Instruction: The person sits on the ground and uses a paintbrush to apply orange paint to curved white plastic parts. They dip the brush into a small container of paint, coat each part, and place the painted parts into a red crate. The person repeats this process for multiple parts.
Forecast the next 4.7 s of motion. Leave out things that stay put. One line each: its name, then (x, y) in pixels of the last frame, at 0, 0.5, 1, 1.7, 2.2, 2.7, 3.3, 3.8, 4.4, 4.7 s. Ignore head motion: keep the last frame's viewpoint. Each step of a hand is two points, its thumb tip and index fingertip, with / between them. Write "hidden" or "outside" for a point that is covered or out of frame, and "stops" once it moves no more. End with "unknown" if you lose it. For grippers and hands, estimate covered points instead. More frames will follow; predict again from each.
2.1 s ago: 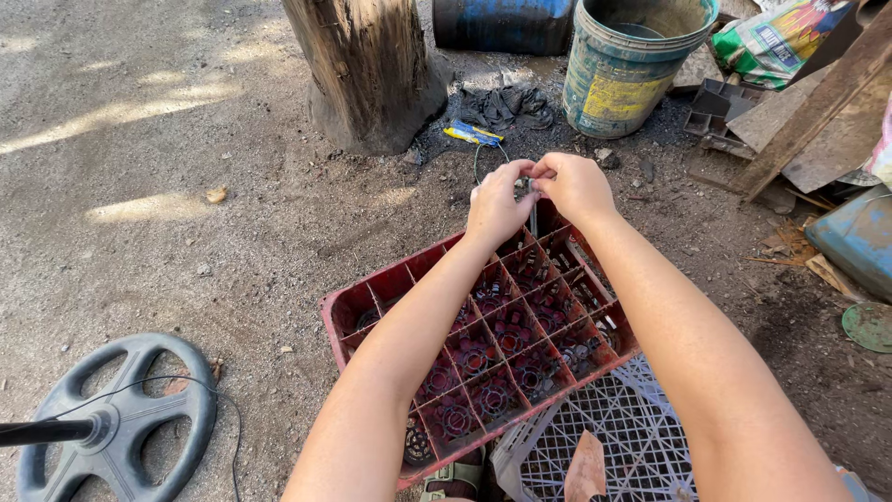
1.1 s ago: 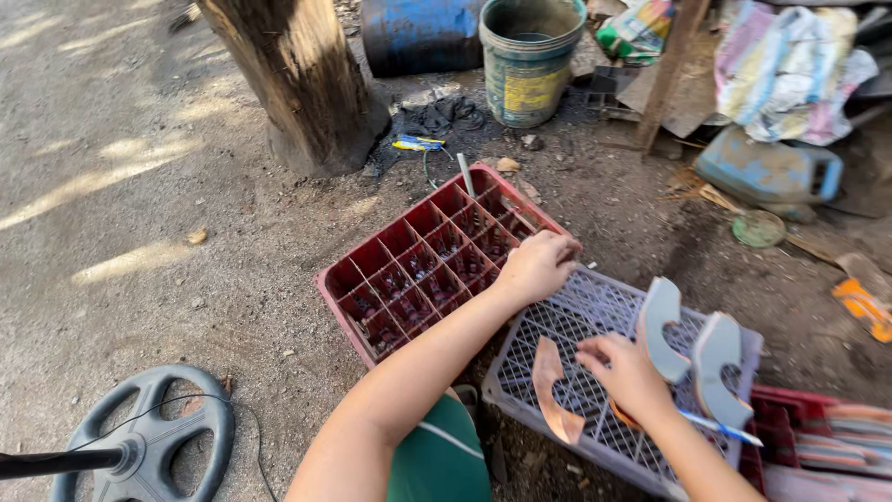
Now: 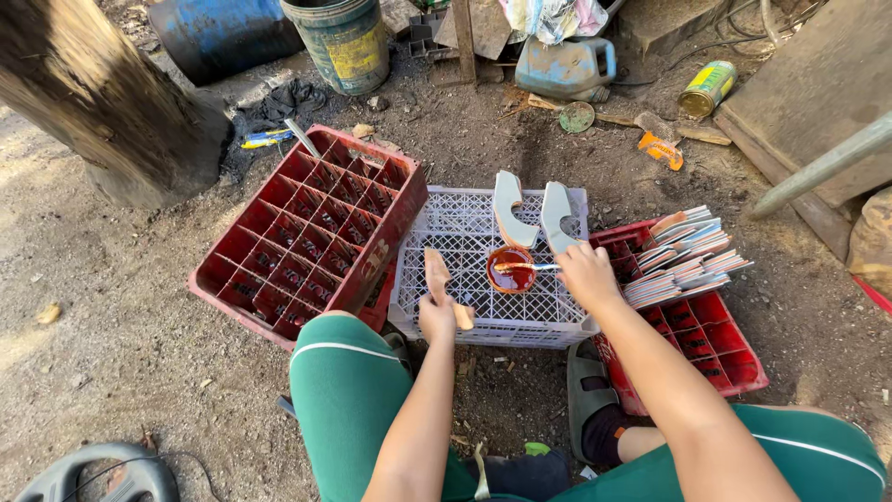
curved orange-tan plastic part: (440, 287) (463, 266) (466, 247) (463, 258) (470, 258) (468, 262) (492, 263) stops
blue and white handled brush: (534, 266) (541, 261) (547, 280) (540, 292) (549, 282) (550, 296) (541, 275) (522, 292) (553, 273) (568, 269)
left hand: (450, 297)/(433, 295) (463, 280)/(459, 271) (458, 282)/(461, 251) (457, 288)/(456, 264) (467, 292)/(465, 264) (465, 291)/(461, 266) (479, 290)/(483, 277) stops
right hand: (559, 279)/(560, 265) (570, 267)/(574, 259) (564, 296)/(574, 285) (554, 298)/(556, 285) (561, 292)/(560, 295) (560, 304)/(568, 292) (539, 289)/(542, 282) (529, 294)/(529, 287) (551, 288)/(556, 284) (565, 280)/(570, 275)

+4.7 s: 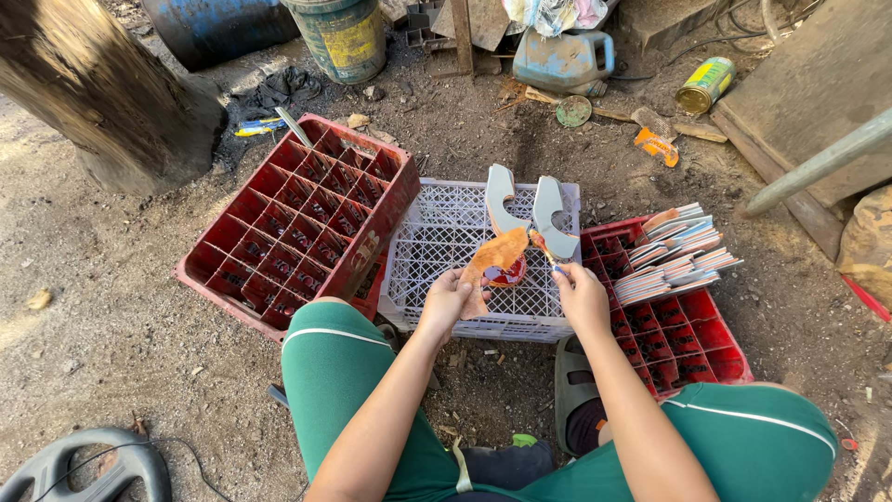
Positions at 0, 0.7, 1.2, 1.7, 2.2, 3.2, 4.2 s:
curved orange-tan plastic part: (488, 259) (480, 247) (490, 253) (485, 248) (488, 257) (507, 252) (503, 251)
blue and white handled brush: (552, 259) (523, 275) (520, 274) (525, 273) (549, 258) (544, 263) (532, 276)
right hand: (553, 273)/(558, 269) (528, 288)/(532, 281) (523, 282)/(526, 279) (533, 284)/(537, 278) (556, 274)/(562, 269) (543, 274)/(549, 268) (541, 285)/(546, 279)

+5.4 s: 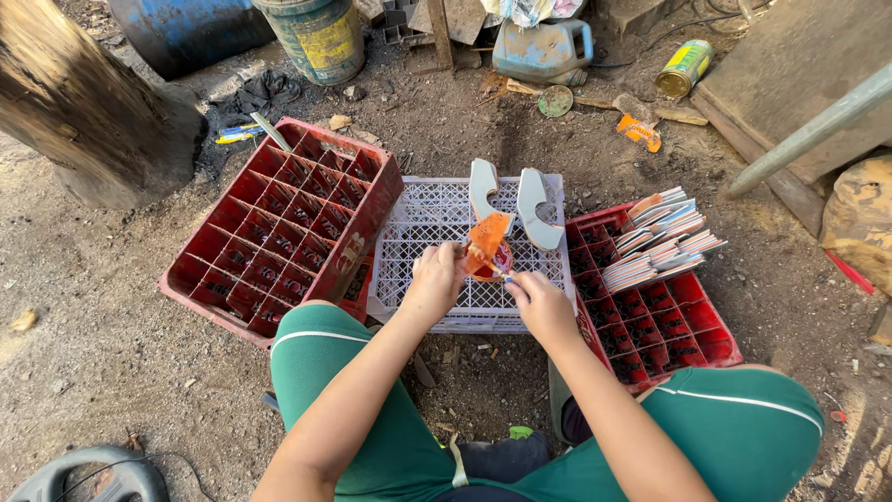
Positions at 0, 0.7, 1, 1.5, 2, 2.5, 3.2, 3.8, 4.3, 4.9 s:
curved orange-tan plastic part: (484, 243) (483, 245) (487, 246) (475, 235) (492, 251) (515, 292) (469, 243) (477, 240) (484, 243) (477, 233)
blue and white handled brush: (499, 271) (499, 273) (554, 240) (528, 268) (571, 237) (545, 242) (511, 268) (510, 257) (522, 242) (511, 262)
left hand: (465, 270)/(461, 251) (466, 280)/(458, 256) (471, 283)/(456, 260) (474, 263)/(462, 255) (462, 281)/(474, 246) (467, 298)/(484, 282) (451, 277)/(445, 254) (455, 277)/(450, 262) (458, 271)/(456, 251) (448, 263)/(447, 250)
right hand: (517, 280)/(523, 272) (516, 281)/(521, 274) (556, 254)/(565, 246) (505, 277)/(503, 285) (544, 256)/(543, 252) (534, 274)/(532, 265) (521, 272)/(532, 270) (518, 265)/(527, 262) (525, 258)/(532, 254) (522, 273)/(525, 274)

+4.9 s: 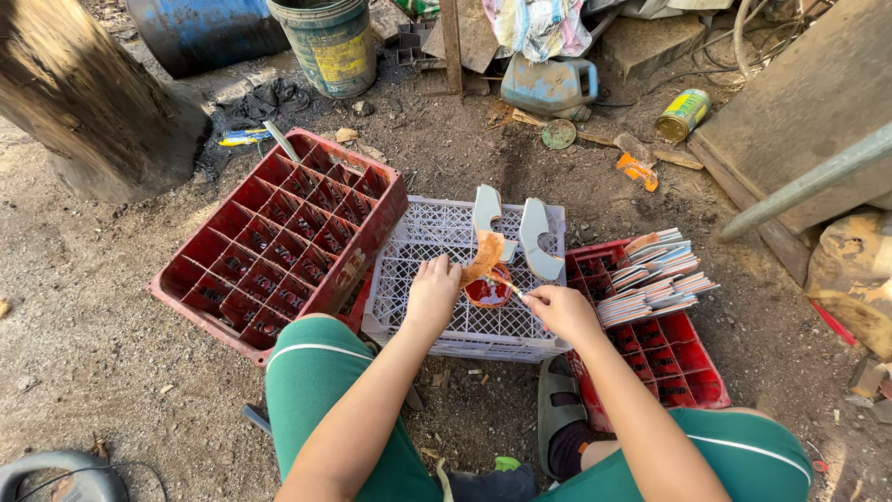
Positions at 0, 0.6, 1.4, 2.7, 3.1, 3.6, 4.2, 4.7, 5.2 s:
curved orange-tan plastic part: (484, 258) (467, 258) (496, 279) (490, 274) (499, 288) (500, 288) (493, 276) (491, 272) (475, 283)
blue and white handled brush: (516, 289) (520, 284) (527, 276) (517, 284) (533, 276) (537, 278) (534, 272) (548, 263) (507, 283)
left hand: (453, 285)/(453, 272) (449, 293)/(442, 274) (465, 306)/(466, 285) (466, 303)/(464, 280) (461, 306)/(472, 283) (463, 305)/(472, 280) (460, 305)/(461, 281) (469, 309)/(465, 285) (454, 279)/(482, 280)
right hand: (526, 301)/(528, 302) (524, 292)/(528, 283) (538, 287)/(538, 277) (532, 293)/(531, 282) (543, 288)/(541, 276) (548, 288)/(548, 276) (542, 290)/(540, 279) (555, 278)/(557, 265) (520, 288)/(519, 276)

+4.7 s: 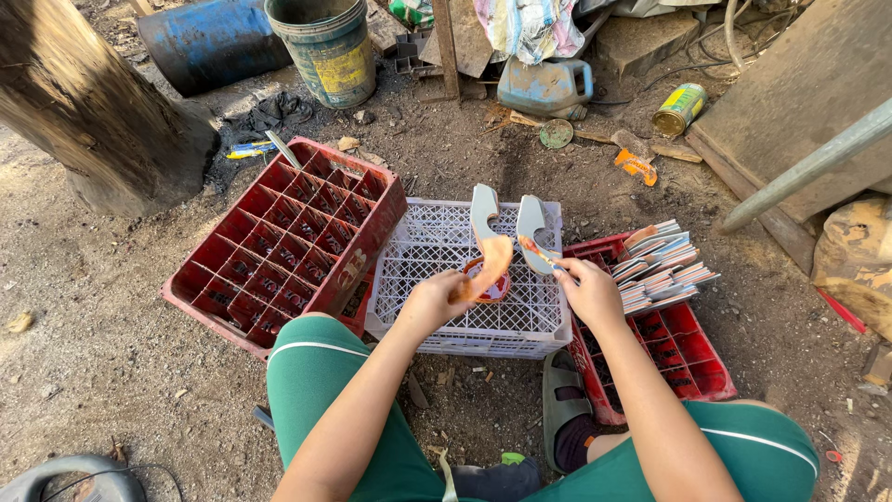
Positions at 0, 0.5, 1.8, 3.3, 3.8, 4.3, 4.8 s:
curved orange-tan plastic part: (491, 268) (475, 279) (477, 287) (464, 278) (474, 288) stops
blue and white handled brush: (546, 258) (505, 277) (495, 279) (534, 265) (500, 288) (533, 275) (499, 286)
left hand: (469, 304)/(466, 282) (453, 275)/(481, 276) (462, 285)/(486, 285) (445, 277)/(473, 278) (456, 280)/(483, 285) stops
right hand: (554, 272)/(556, 259) (518, 282)/(518, 270) (513, 289)/(515, 279) (537, 280)/(540, 275) (524, 294)/(527, 286) (530, 287)/(534, 280) (517, 296)/(519, 287)

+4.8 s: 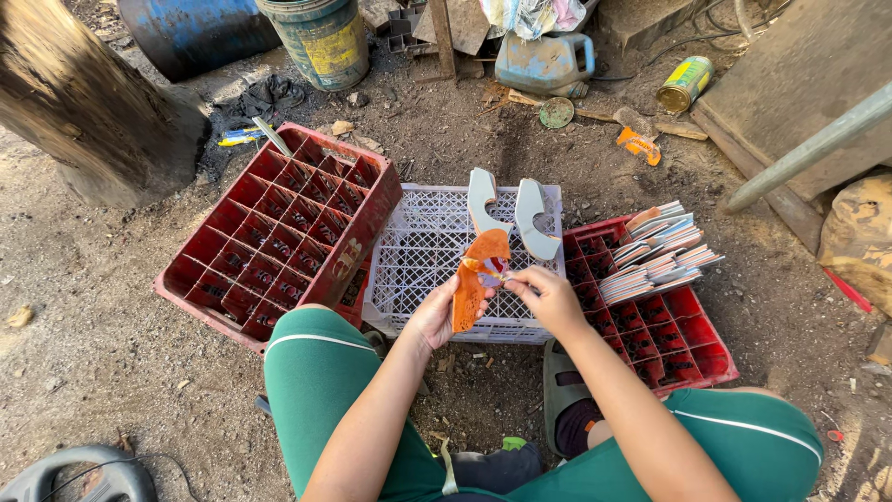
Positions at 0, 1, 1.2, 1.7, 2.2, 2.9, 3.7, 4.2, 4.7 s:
curved orange-tan plastic part: (471, 279) (465, 277) (465, 280) (455, 268) (452, 257) (464, 267) (465, 242) (440, 244) (300, 175)
blue and white handled brush: (495, 275) (497, 267) (484, 284) (484, 312) (494, 287) (524, 252) (527, 249) (527, 252) (519, 301)
left hand: (453, 272)/(480, 277) (444, 269)/(479, 277) (445, 271)/(476, 278) (436, 265)/(465, 268) (437, 265)/(462, 262) (445, 268)/(472, 266) (453, 279)/(444, 257) (405, 272)/(404, 263) (277, 161)/(284, 154)
right hand: (513, 284)/(515, 275) (510, 278)/(511, 267) (499, 293)/(501, 282) (502, 318)/(497, 308) (506, 299)/(505, 289) (534, 266)/(533, 255) (543, 263)/(545, 255) (539, 263)/(543, 253) (535, 299)/(531, 290)

